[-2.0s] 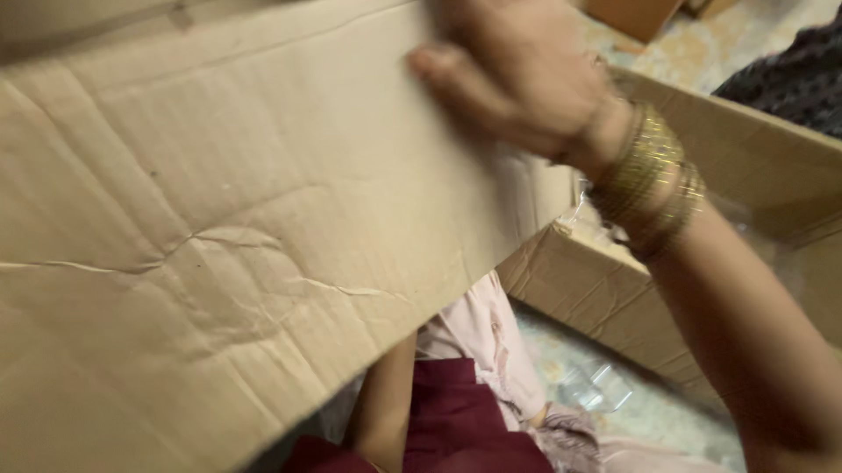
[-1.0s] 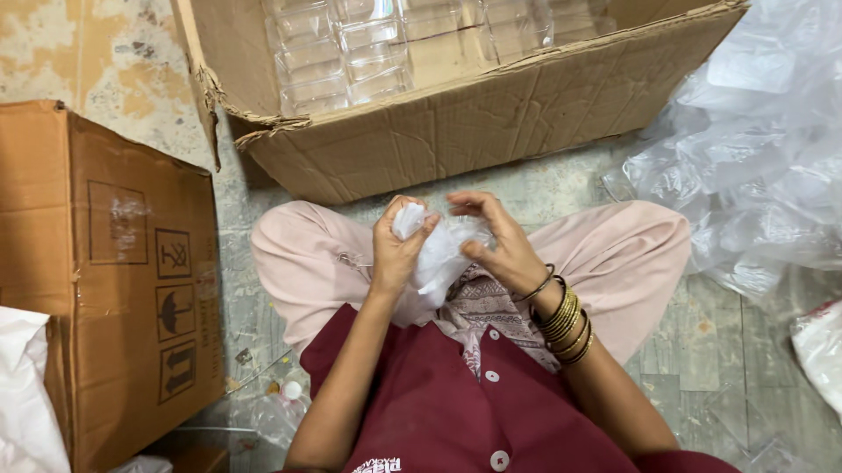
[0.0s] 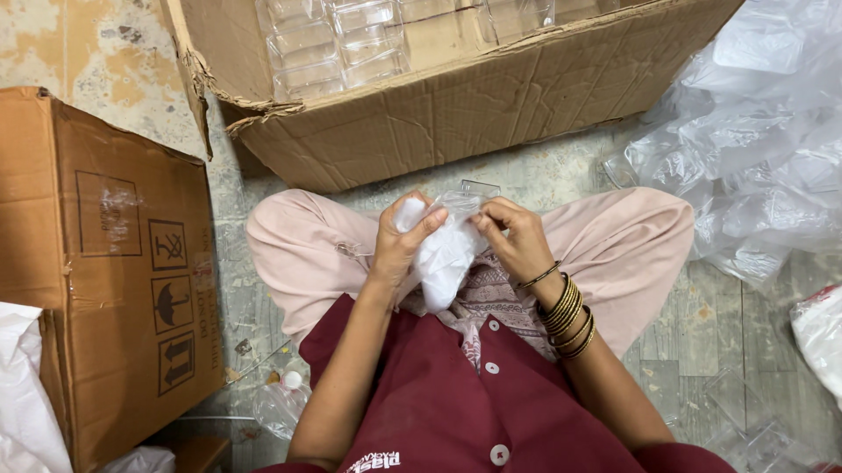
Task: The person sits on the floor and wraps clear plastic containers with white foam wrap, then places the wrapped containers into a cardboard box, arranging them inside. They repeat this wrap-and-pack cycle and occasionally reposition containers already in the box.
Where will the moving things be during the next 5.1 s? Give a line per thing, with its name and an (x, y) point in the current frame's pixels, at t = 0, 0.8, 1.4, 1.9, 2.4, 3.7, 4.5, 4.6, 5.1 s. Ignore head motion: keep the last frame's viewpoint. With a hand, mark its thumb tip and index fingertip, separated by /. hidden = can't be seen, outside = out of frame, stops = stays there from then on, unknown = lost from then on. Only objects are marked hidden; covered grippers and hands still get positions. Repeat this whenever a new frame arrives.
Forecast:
large open cardboard box with torn edges: (434, 72) (434, 72) (434, 72) (434, 72) (434, 72) (452, 5) (452, 32) (456, 44) (403, 17)
bundle of white plastic wrap bags: (441, 252) (442, 285) (435, 247) (422, 242) (424, 244) (430, 202) (452, 242) (452, 244) (426, 243)
clear plastic container: (479, 197) (479, 197) (446, 205) (434, 182) (684, 95) hidden hidden hidden hidden
clear plastic container: hidden hidden hidden hidden hidden hidden (404, 98) (399, 99) (380, 66)
thin translucent plastic bag: hidden (491, 244) (445, 208) (425, 183) (671, 98) hidden hidden hidden hidden
left hand: (445, 216)/(436, 212) (456, 243)/(463, 236) (441, 178)/(441, 170) (427, 174)/(435, 176) (430, 189)/(432, 194) (425, 199)/(415, 170) (442, 251)/(434, 207) (443, 255)/(433, 213) (423, 246)/(413, 211)
right hand: (478, 218)/(476, 215) (521, 223)/(515, 209) (468, 202)/(465, 185) (453, 204)/(448, 195) (752, 107)/(745, 112) (573, 129)/(578, 114) (404, 87)/(435, 71) (397, 103)/(422, 64) (374, 84)/(402, 39)

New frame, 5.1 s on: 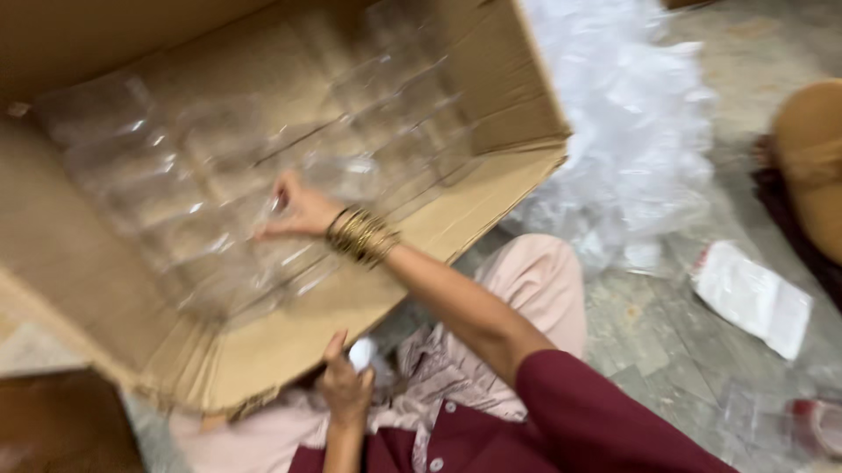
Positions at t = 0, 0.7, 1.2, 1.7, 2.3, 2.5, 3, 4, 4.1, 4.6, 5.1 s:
large open cardboard box with torn edges: (263, 177) (292, 196) (297, 198) (301, 202) (312, 196) (318, 193) (313, 191) (275, 202) (283, 198) (304, 192) (292, 179)
bundle of white plastic wrap bags: (363, 357) (349, 331) (359, 332) (345, 314) (370, 335) (374, 334) (366, 332) (368, 339) (374, 335) (381, 335) (368, 329)
clear plastic container: (257, 221) (402, 321) (380, 324) stops
clear plastic container: (339, 177) (339, 177) (332, 177) (418, 327) (430, 304) stops
left hand: (363, 360)/(338, 332) (347, 328)/(324, 305) (357, 335)/(336, 309) (346, 315)/(319, 291) (373, 337)/(345, 313) (377, 336)/(349, 313) (370, 335)/(341, 311) (383, 340)/(342, 314) (380, 336)/(348, 313) (381, 333)/(356, 315) (371, 330)/(343, 310)
right hand: (256, 238)/(272, 191) (416, 307)/(425, 283) (347, 197)/(324, 141) (434, 328)/(421, 302) (316, 261)/(302, 231) (332, 286)/(311, 239) (319, 276)/(313, 237) (386, 267)/(381, 262) (338, 222)/(336, 216) (359, 241)/(338, 210) (341, 212)/(334, 196)

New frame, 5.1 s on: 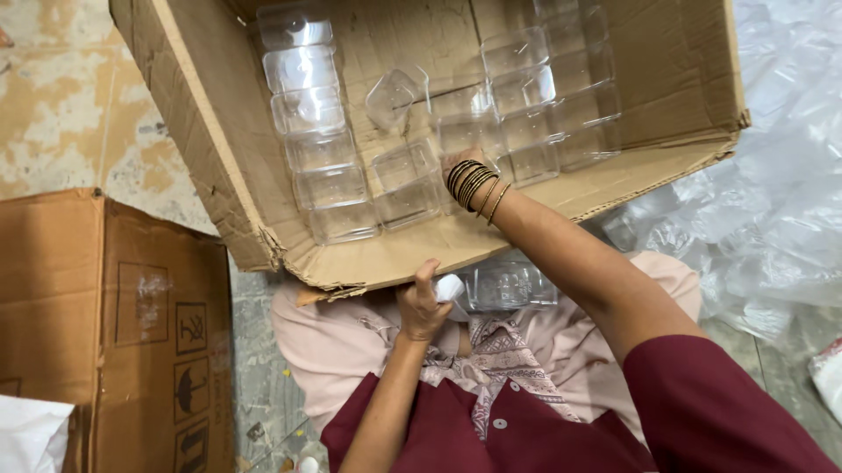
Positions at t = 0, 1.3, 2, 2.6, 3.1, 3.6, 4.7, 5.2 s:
large open cardboard box with torn edges: (434, 125) (462, 167) stops
bundle of white plastic wrap bags: (449, 288) (472, 312) (495, 341) (501, 346) (501, 350) (499, 352) (504, 359) (503, 383)
clear plastic container: (463, 142) (547, 268) stops
left hand: (449, 290)/(433, 262) (457, 270)/(461, 253) (497, 292)/(482, 302) (488, 282)/(492, 309) (517, 301)/(501, 308) (514, 302)/(497, 308) (515, 312)/(503, 307) (499, 340)/(499, 349)
right hand: (452, 172)/(449, 155) (514, 354)/(546, 275) (530, 301)/(532, 306) (538, 306)/(537, 309) (534, 315)/(537, 317) (536, 316)/(535, 327) (536, 322)/(539, 310) (564, 335)/(555, 331)

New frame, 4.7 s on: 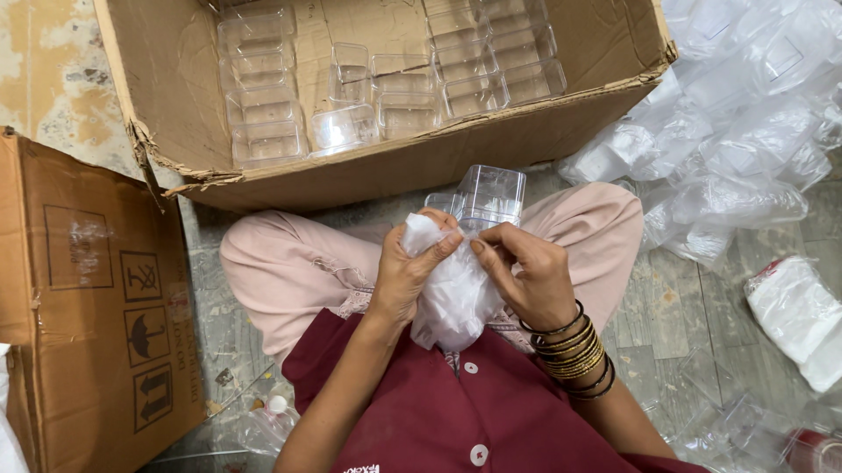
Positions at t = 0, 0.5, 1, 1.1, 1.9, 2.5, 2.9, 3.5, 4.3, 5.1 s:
bundle of white plastic wrap bags: (450, 285) (448, 306) (459, 269) (457, 266) (411, 251) (426, 257) (419, 243) (418, 251) (432, 257) (435, 271)
clear plastic container: (492, 196) (492, 196) (493, 193) (466, 206) (442, 211) (645, 155) hidden hidden hidden hidden
thin translucent plastic bag: hidden (471, 271) (485, 236) (461, 233) (440, 215) (648, 158) hidden hidden hidden hidden
left hand: (459, 239)/(449, 236) (442, 266)/(446, 276) (452, 237)/(449, 222) (441, 227)/(436, 202) (415, 199)/(417, 195) (432, 203)/(429, 212) (409, 197)/(409, 199) (411, 209)/(407, 207) (435, 216)/(421, 231) (432, 227)/(433, 221)
right hand: (479, 247)/(484, 237) (506, 258)/(498, 256) (535, 217)/(528, 179) (516, 220)/(506, 185) (474, 215)/(468, 189) (719, 168)/(716, 165) (576, 174)/(596, 141) (469, 244)/(468, 183) (445, 245)/(455, 229) (462, 227)/(463, 226)

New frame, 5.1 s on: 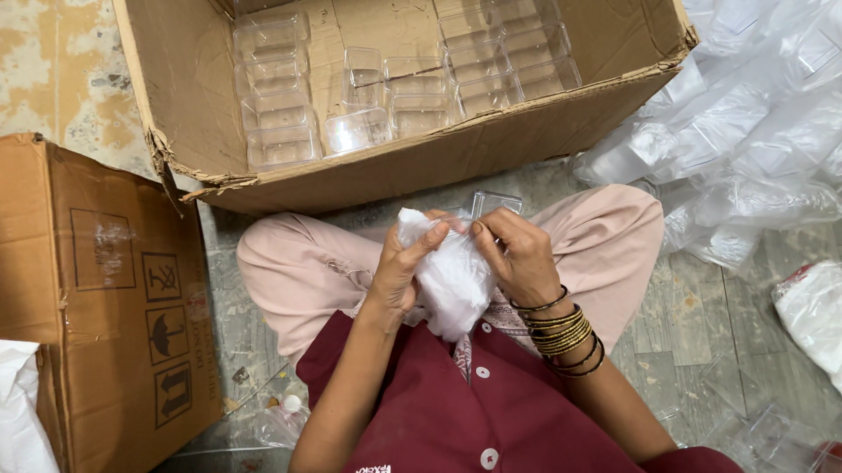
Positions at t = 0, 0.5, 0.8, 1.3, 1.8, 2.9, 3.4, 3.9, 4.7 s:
bundle of white plastic wrap bags: (450, 273) (452, 275) (452, 274) (454, 312) (463, 264) (429, 275) (423, 257) (421, 256) (437, 257)
clear plastic container: (496, 209) (496, 209) (496, 209) (496, 209) (489, 229) (565, 207) hidden hidden hidden
thin translucent plastic bag: hidden hidden hidden (512, 270) (483, 240) (567, 209) hidden hidden hidden
left hand: (446, 229)/(447, 223) (445, 228)/(442, 226) (451, 228)/(448, 224) (468, 274)/(473, 269) (455, 226)/(448, 223) (435, 230)/(435, 241) (419, 215)/(416, 217) (413, 214)/(412, 213) (434, 220)/(432, 219)
right hand: (477, 228)/(478, 227) (479, 231)/(481, 230) (475, 241)/(475, 237) (542, 231)/(535, 230) (519, 230)/(501, 204) (638, 189)/(638, 191) (668, 116)/(694, 103) (480, 247)/(473, 197) (453, 221)/(460, 230)

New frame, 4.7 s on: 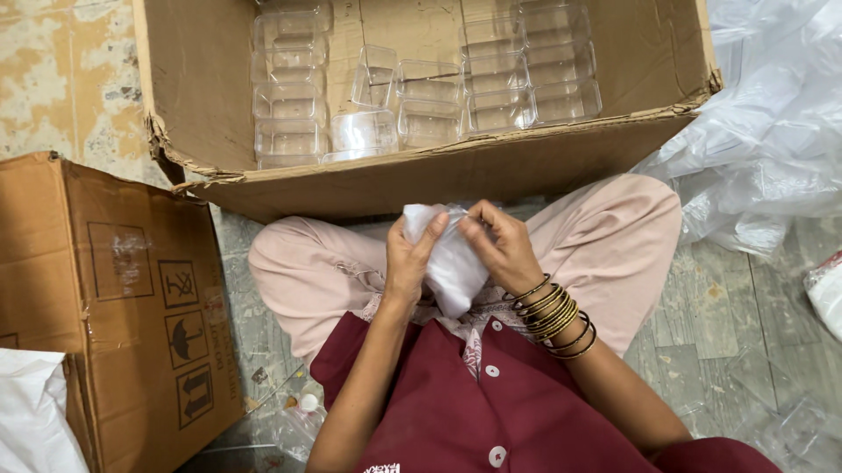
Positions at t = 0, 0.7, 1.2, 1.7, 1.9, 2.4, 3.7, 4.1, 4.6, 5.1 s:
bundle of white plastic wrap bags: (447, 259) (447, 266) (450, 268) (445, 312) (452, 296) (440, 268) (426, 251) (421, 236) (424, 243) (435, 261)
clear plastic container: (459, 231) (459, 231) (459, 231) (459, 231) (459, 231) (459, 231) (459, 231) (452, 220) (446, 211) (425, 217)
clear plastic container: (479, 222) (477, 218) (477, 218) (477, 218) (477, 218) (458, 232) hidden hidden hidden hidden
thin translucent plastic bag: hidden hidden hidden (498, 266) (489, 260) (458, 238) hidden hidden hidden hidden
left hand: (443, 221)/(441, 220) (439, 228)/(436, 223) (443, 226)/(438, 227) (455, 268)/(463, 261) (455, 262)/(458, 253) (437, 215)/(438, 204) (417, 211)/(419, 202) (408, 198)/(410, 191) (412, 204)/(403, 195) (429, 220)/(427, 221)
right hand: (463, 221)/(470, 230) (473, 225)/(474, 228) (463, 238)/(462, 233) (525, 219)/(518, 223) (521, 247)/(516, 220) (484, 232)/(471, 217) (528, 192)/(528, 180) (469, 209)/(451, 172) (456, 206)/(459, 184) (457, 217)/(454, 210)

